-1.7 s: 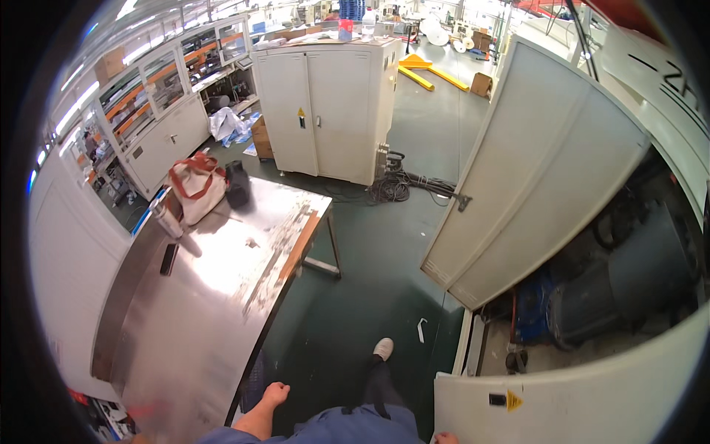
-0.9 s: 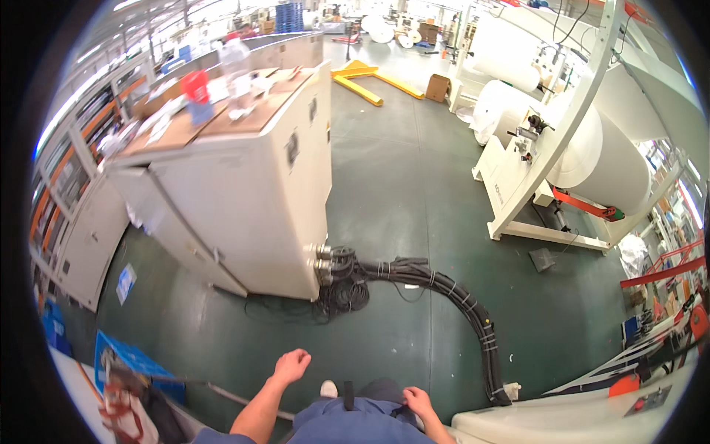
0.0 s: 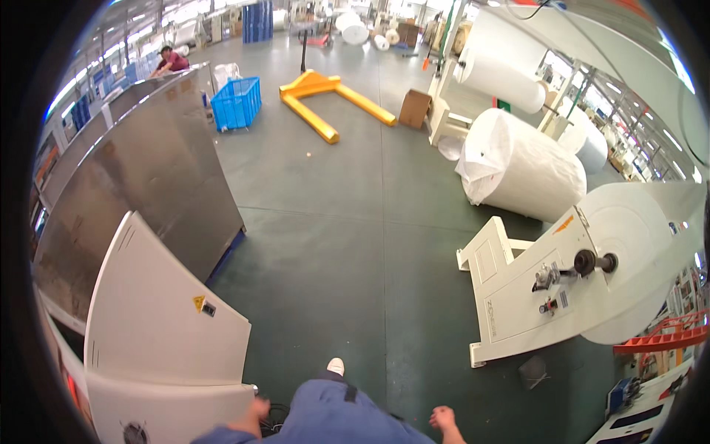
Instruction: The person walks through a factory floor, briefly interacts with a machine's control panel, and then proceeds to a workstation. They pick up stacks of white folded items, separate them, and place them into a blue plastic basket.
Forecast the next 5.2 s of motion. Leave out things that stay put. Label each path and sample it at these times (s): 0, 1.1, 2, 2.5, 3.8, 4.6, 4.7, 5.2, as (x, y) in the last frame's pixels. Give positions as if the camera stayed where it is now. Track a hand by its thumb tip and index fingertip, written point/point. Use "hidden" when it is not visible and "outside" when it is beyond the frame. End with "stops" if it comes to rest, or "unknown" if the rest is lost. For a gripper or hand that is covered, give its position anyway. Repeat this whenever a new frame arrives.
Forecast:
left hand: (267, 402)/(264, 405) (357, 148)/(354, 152) (413, 68)/(415, 66) (427, 69)/(430, 68) (433, 70)/(430, 73) (434, 69)/(431, 73) (433, 69)/(430, 74) (408, 83)/(406, 84)
right hand: (434, 411)/(431, 415) (445, 186)/(445, 189) (450, 111)/(450, 113) (439, 109)/(438, 111) (437, 112)/(436, 114) (432, 112)/(431, 115) (432, 112)/(431, 115) (421, 119)/(419, 120)

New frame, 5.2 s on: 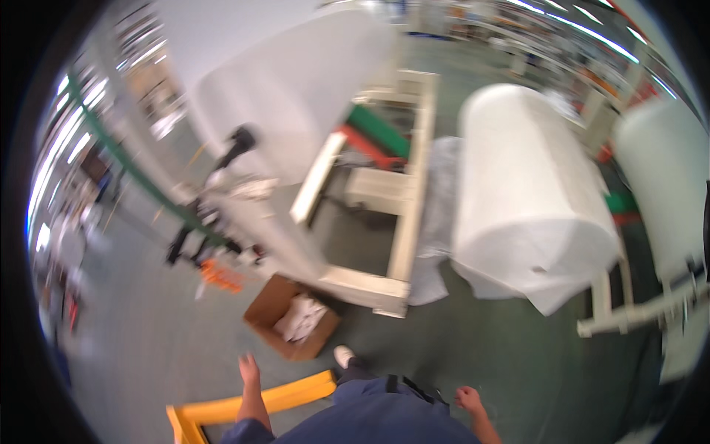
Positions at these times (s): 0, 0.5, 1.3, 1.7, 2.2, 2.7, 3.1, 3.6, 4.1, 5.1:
left hand: (253, 360)/(250, 363) (402, 351)/(397, 355) (608, 359)/(603, 357) (621, 370)/(618, 369) (666, 353)/(664, 354) (665, 368)/(664, 368) unknown
right hand: (459, 391)/(457, 393) (541, 416)/(538, 415) outside (624, 428)/(621, 428) (606, 441)/(603, 442) unknown

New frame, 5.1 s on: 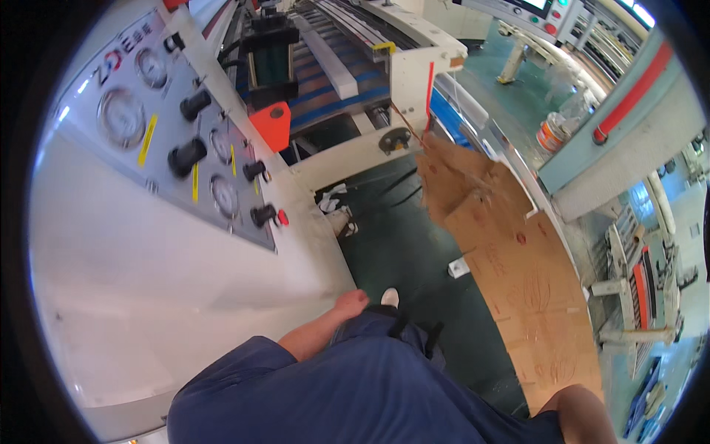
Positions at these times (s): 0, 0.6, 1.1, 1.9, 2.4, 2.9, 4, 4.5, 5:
left hand: (368, 301)/(365, 300) (338, 263)/(335, 264) (310, 179)/(321, 187) (314, 170)/(317, 181) (313, 168)/(315, 181) (319, 166)/(322, 179) stops
right hand: outside (530, 154)/(529, 152) (446, 40)/(444, 45) (404, 12)/(404, 11) (401, 9)/(402, 8) (407, 13)/(408, 11) (407, 15)/(408, 13) (413, 17)/(412, 14) (403, 16)/(403, 15)

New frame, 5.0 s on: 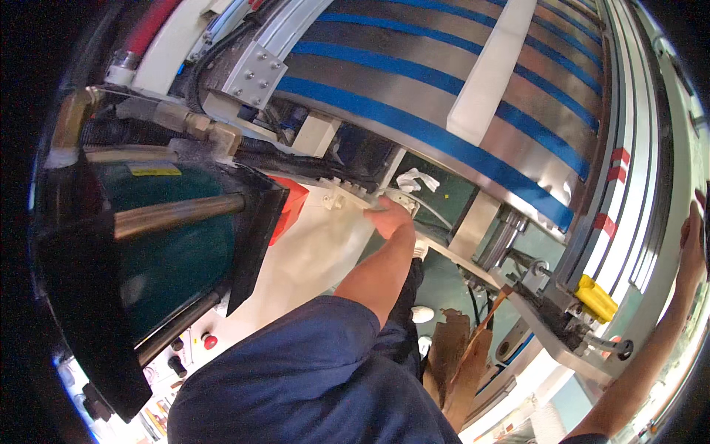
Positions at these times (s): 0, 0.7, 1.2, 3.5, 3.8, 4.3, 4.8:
left hand: (380, 195)/(370, 210) (380, 195)/(371, 211) (379, 195)/(371, 210) (378, 193)/(370, 209) (377, 196)/(367, 210) (368, 147)/(382, 162) (404, 94)/(414, 114)
right hand: (692, 202)/(694, 191) (689, 208)/(693, 191) (690, 208)/(692, 192) (694, 199)/(694, 187) (693, 196)/(693, 182) (689, 209)/(694, 193) (689, 217)/(690, 202)

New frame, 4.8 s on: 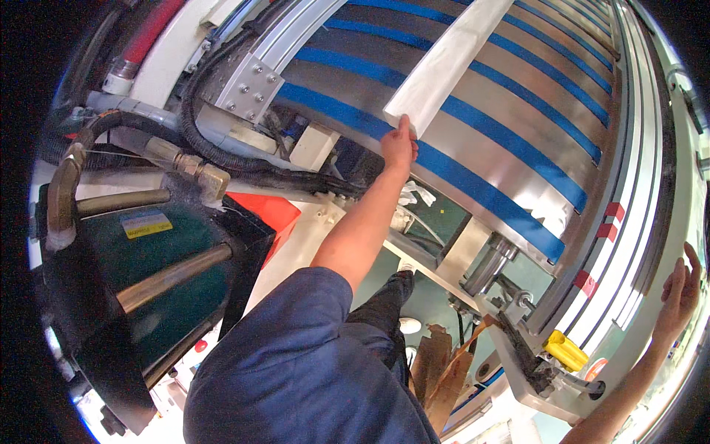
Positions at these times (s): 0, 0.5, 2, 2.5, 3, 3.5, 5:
left hand: (404, 117)/(413, 138) (422, 184)/(412, 194) (396, 217)/(390, 219) (394, 215)/(387, 216) (393, 214)/(386, 217) (398, 218)/(392, 219) (399, 218)/(393, 219)

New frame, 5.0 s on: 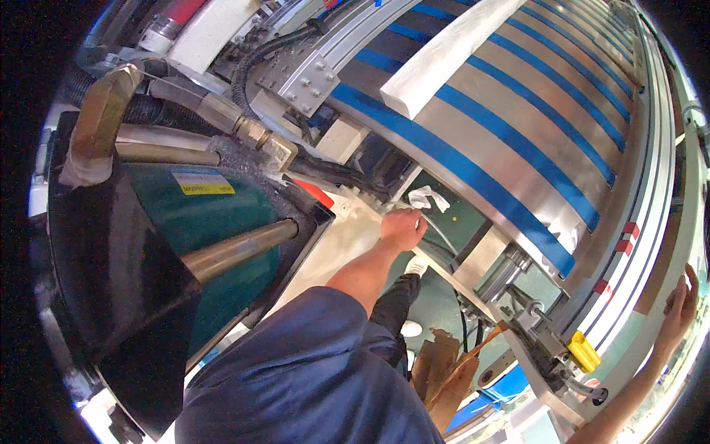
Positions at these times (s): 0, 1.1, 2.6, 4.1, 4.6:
crumpled white tissue: hidden hidden (162, 330) (145, 299) hidden
left hand: (422, 220)/(415, 221) (305, 344)/(303, 340) (162, 327)/(162, 333) (133, 307)/(135, 313) (161, 324)/(163, 325)

